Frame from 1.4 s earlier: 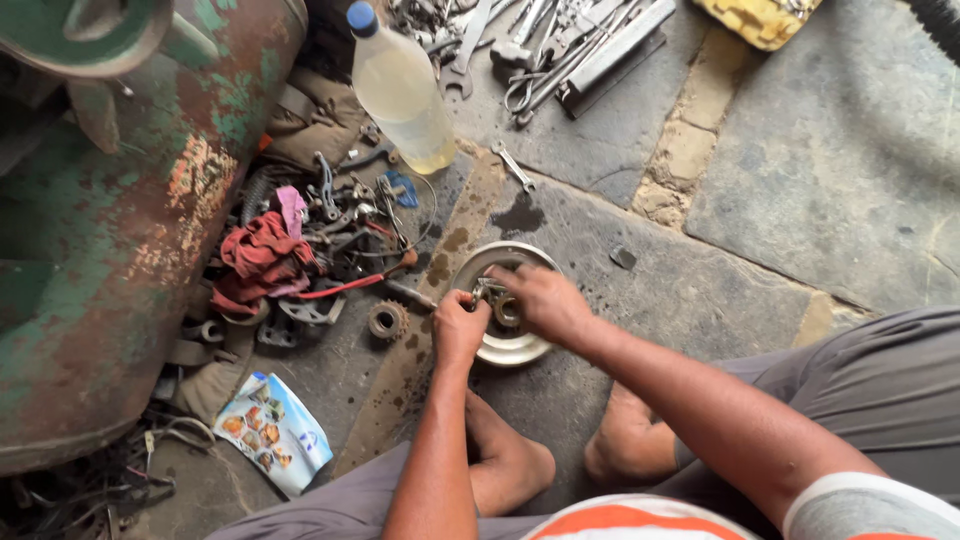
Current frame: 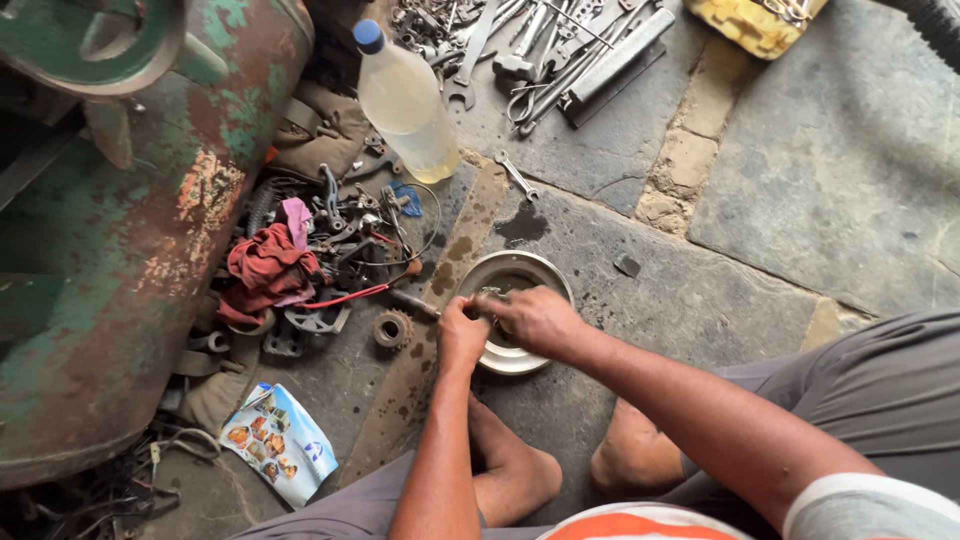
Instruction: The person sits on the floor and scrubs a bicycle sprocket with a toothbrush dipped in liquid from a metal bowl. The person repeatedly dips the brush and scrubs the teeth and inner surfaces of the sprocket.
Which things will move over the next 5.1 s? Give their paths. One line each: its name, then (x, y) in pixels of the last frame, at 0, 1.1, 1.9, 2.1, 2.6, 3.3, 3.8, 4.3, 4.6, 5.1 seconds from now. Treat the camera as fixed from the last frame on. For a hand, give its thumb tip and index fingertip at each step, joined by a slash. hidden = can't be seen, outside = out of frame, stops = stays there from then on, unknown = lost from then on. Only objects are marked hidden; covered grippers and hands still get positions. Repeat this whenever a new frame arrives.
green toothbrush: (498, 299) (517, 298) (534, 288) (534, 291) (516, 301) (514, 301) (550, 293) (509, 303) (516, 296) (531, 287)
right hand: (517, 311)/(487, 280) (537, 300)/(523, 278) (566, 299)/(556, 289) (560, 298)/(556, 295) (541, 316)/(525, 298) (549, 318)/(525, 299) (577, 307)/(552, 290) (547, 320)/(531, 303) (544, 318)/(532, 301) (562, 317)/(539, 296)

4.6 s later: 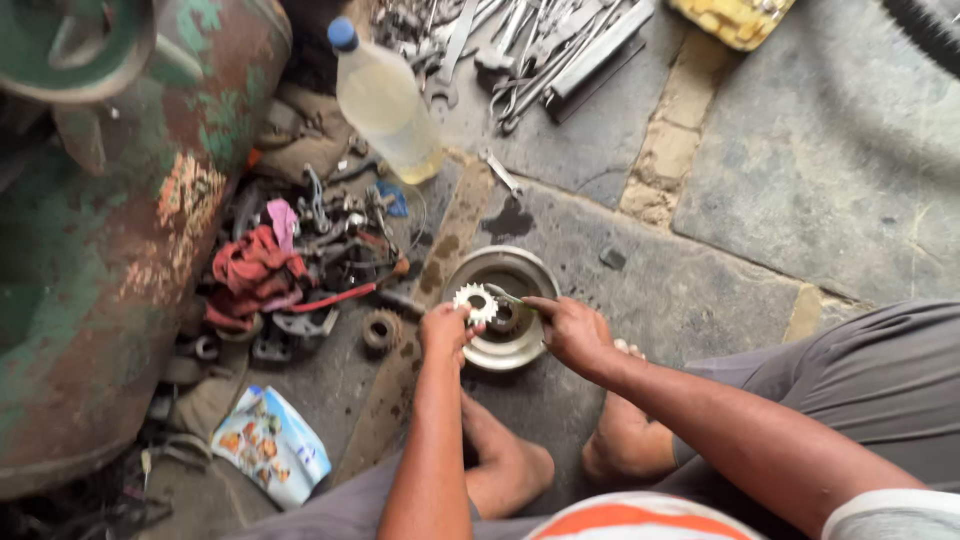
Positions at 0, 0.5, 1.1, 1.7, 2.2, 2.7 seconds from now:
green toothbrush: (510, 297) (525, 288) (512, 294) (509, 311) (525, 276) (505, 298)
right hand: (538, 318)/(526, 301) (556, 317)/(533, 297) (537, 317)/(525, 298) (542, 325)/(528, 305) (555, 303)/(537, 286) (530, 305)/(513, 292)

